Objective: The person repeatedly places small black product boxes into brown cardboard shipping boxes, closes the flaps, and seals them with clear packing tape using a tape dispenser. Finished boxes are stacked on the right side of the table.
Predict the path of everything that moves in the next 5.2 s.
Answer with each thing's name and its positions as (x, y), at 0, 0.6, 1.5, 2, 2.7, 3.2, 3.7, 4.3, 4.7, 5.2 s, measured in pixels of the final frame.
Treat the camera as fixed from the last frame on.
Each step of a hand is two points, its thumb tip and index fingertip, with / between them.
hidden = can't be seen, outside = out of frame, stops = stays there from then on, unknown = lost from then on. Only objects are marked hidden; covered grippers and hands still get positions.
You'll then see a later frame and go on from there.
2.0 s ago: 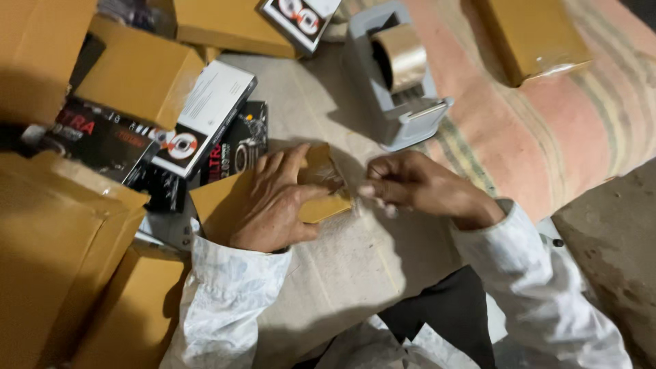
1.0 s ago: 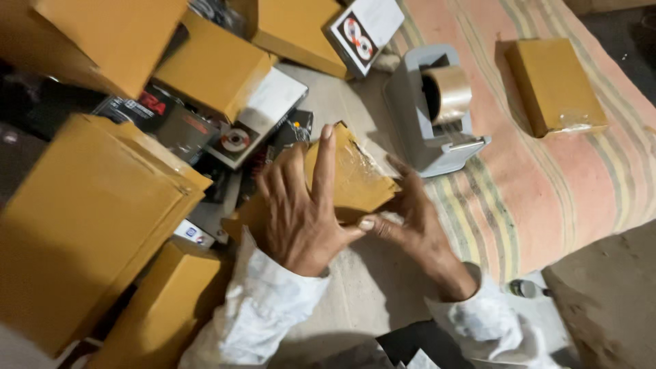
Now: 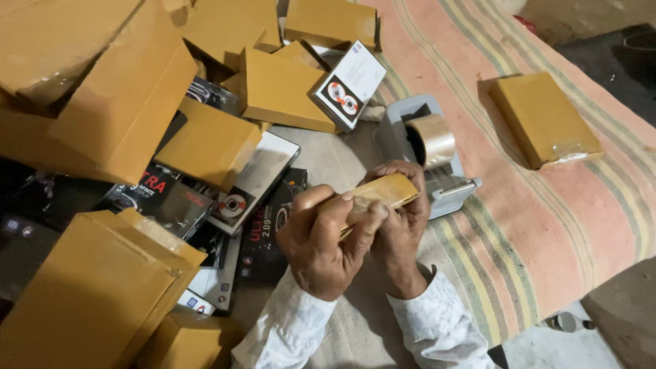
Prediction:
flat brown cardboard box: (364, 208) (364, 228) (321, 216) (329, 215) (333, 208) (330, 209) (330, 207) (331, 211) (326, 228) (325, 218)
left hand: (379, 213)/(349, 197) (335, 221)/(349, 191) (299, 182)/(292, 150) (304, 175)/(294, 176) (349, 252)/(311, 179) (338, 268)/(311, 173) (350, 263)/(314, 170) (327, 254)/(313, 193) (304, 182)/(294, 195) (302, 177)/(288, 192)
right hand: (381, 202)/(386, 173) (365, 212)/(379, 200) (363, 169)/(368, 193) (309, 187)/(313, 175) (340, 248)/(330, 181) (330, 253)/(331, 170) (329, 248)/(331, 166) (325, 248)/(338, 206) (317, 189)/(330, 189) (331, 215)/(356, 170)

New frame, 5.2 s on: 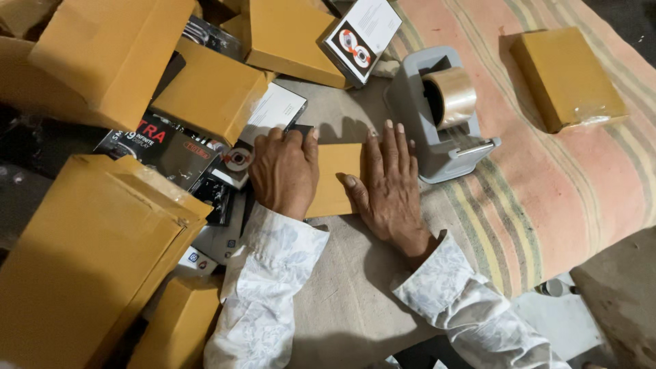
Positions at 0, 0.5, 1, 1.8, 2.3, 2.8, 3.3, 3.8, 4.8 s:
flat brown cardboard box: (336, 179) (334, 181) (326, 182) (327, 175) (334, 172) (338, 182) (360, 245) (574, 121) (491, 97)
flat brown cardboard box: (568, 79) (568, 79) (568, 79) (568, 79) (568, 79) (568, 79) (568, 79) (562, 83) (554, 89)
left hand: (314, 134)/(298, 150) (320, 140)/(300, 151) (318, 140)/(298, 149) (321, 133)/(306, 141) (321, 139)/(301, 144) (331, 139)/(298, 150) (314, 136)/(319, 156) (305, 122)/(313, 143) (320, 129)/(319, 147)
right hand: (343, 175)/(372, 130) (340, 142)/(352, 109) (316, 231)/(336, 149) (320, 158)/(317, 125) (353, 162)/(368, 126) (349, 225)/(384, 167) (430, 243)/(425, 200) (618, 167)/(616, 156) (541, 139)/(567, 91)

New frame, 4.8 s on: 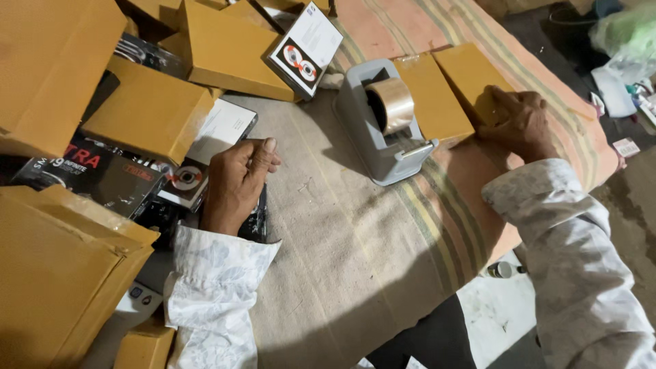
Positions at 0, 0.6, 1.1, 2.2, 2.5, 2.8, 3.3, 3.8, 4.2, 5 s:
flat brown cardboard box: (482, 90) (465, 91) stops
black and white smartwatch box: (304, 50) (304, 50) (301, 39) (297, 192) (278, 198) (278, 198) hidden hidden hidden (325, 197)
flat brown cardboard box: (234, 50) (234, 50) (234, 50) (234, 50) (235, 45) (274, 31) (275, 203) (269, 222) (283, 242) (246, 254)
left hand: (273, 142)/(275, 160) (250, 131)/(262, 150) (233, 126)/(234, 119) (248, 142)/(231, 132) (238, 128)/(235, 129) (212, 115)/(247, 132) (269, 180)/(278, 134) (271, 225)/(234, 153) (252, 188)/(272, 178) (183, 192)/(225, 198)
right hand: (478, 135)/(493, 92) (334, 130)/(332, 89) (309, 77)/(312, 42) (351, 166)/(367, 168) (263, 108)/(263, 52) (282, 77)/(295, 41) (316, 221)/(301, 211) (337, 187)/(352, 167) (342, 165)/(321, 188) (321, 201)/(307, 167)

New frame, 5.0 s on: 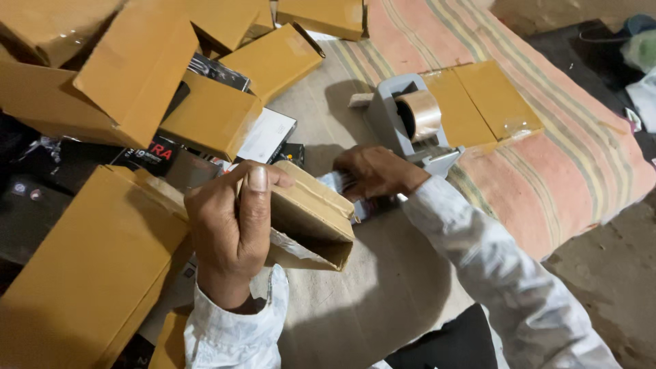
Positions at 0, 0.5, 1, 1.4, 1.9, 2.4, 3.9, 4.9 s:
black and white smartwatch box: (354, 195) (479, 113) (418, 132) (299, 183) (338, 168) hidden hidden hidden
flat brown cardboard box: (302, 220) (301, 213) (303, 233) (288, 214) (320, 196) (316, 202) (313, 204) (346, 183)
left hand: (257, 165)/(282, 177) (249, 159)/(276, 172) (269, 158)/(289, 184) (242, 145)/(271, 157) (300, 153)/(299, 151) (303, 154)/(318, 128) (300, 157)/(312, 163) (363, 223)/(392, 139)
right hand: (350, 199)/(337, 168) (486, 148)/(494, 130) (401, 190)/(466, 109) (308, 238)/(316, 187) (352, 191)/(373, 167) (393, 181)/(382, 174) (391, 202)/(401, 197) (387, 193)/(407, 183)

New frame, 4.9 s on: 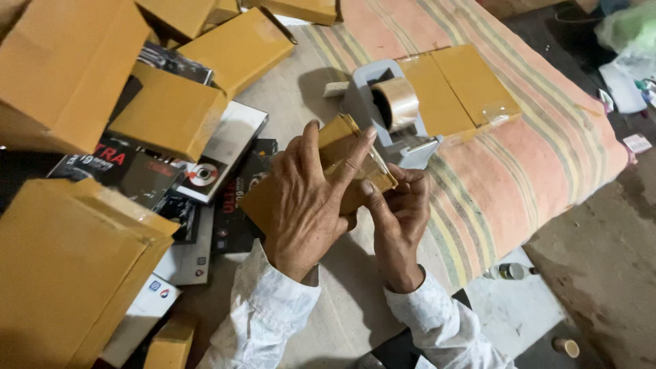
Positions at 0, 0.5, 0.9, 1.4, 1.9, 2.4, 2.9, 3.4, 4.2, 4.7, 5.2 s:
flat brown cardboard box: (320, 179) (312, 176) (317, 172) (314, 170) (313, 171) (315, 169) (297, 201) (297, 241) (296, 245) (288, 243) (332, 201)
strip of clear tape: hidden hidden (410, 123) (421, 138) (415, 165) (414, 165) (414, 210) (348, 228) (349, 233) (342, 229) (348, 167)
left hand: (343, 216)/(369, 128) (357, 212)/(368, 144) (353, 206)/(346, 170) (351, 202)/(351, 158) (351, 205)/(363, 149) (350, 204)/(361, 148) (333, 244)/(355, 179) (330, 281)/(341, 219) (334, 280)/(331, 204) (333, 277)/(326, 188) (356, 210)/(281, 119)
right hand: (367, 185)/(387, 174) (436, 120)/(443, 115) (420, 121)/(426, 104) (439, 148)/(449, 136) (424, 162)/(426, 156) (422, 165)/(419, 163) (426, 214)/(403, 173) (357, 225)/(336, 166) (343, 228)/(352, 175) (374, 203)/(382, 178) (368, 203)/(368, 148)

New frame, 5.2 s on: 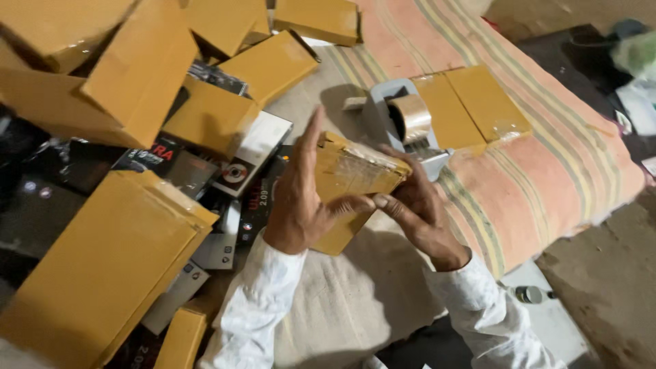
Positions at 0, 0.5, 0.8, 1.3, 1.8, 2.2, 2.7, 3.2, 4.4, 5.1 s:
flat brown cardboard box: (348, 193) (334, 154) (324, 166) (323, 182) (338, 189) (334, 191) (315, 197) (320, 194) stops
strip of clear tape: (364, 164) (344, 144) (336, 160) hidden hidden hidden hidden hidden hidden hidden
left hand: (369, 199)/(311, 116) (335, 162)/(303, 126) (344, 193)/(303, 142) (322, 169)/(301, 175) (314, 179)/(325, 165) (359, 208)/(342, 154) (290, 165)/(280, 151) (302, 175)/(278, 164) (311, 214)/(298, 179) (310, 176)/(291, 165)
right hand: (380, 199)/(383, 152) (335, 166)/(373, 119) (336, 175)/(364, 133) (342, 172)/(354, 165) (348, 173)/(360, 163) (380, 183)/(337, 153) (293, 159)/(301, 137) (334, 184)/(359, 154) (347, 212)/(341, 174) (352, 170)/(357, 160)

